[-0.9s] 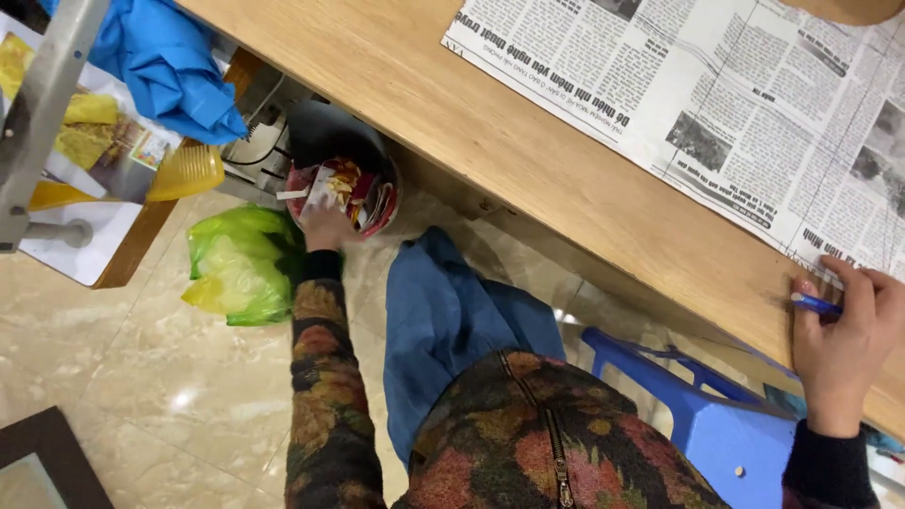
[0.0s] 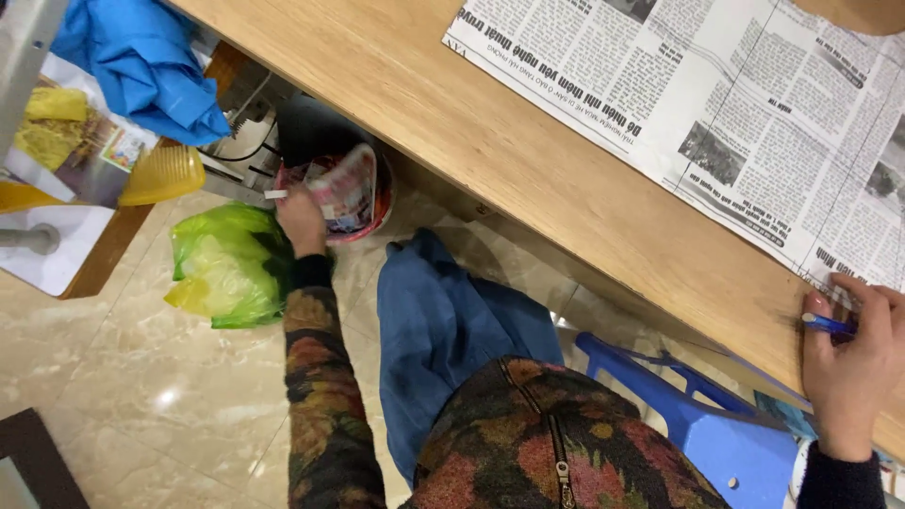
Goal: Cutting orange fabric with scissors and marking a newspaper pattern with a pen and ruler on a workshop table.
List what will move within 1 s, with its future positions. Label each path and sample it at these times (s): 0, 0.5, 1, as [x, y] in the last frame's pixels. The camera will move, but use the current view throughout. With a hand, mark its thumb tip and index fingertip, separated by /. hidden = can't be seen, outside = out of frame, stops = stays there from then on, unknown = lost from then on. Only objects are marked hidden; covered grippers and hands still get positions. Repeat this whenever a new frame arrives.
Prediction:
clear curved ruler with pink markings: [339, 180] [293, 147] [299, 156]
blue pen: [829, 324] [807, 315] [809, 309]
left hand: [300, 196]/[306, 199] [257, 176]/[262, 174] [249, 180]/[253, 176]
right hand: [821, 295]/[837, 280] [802, 285]/[818, 270] [808, 282]/[819, 265]

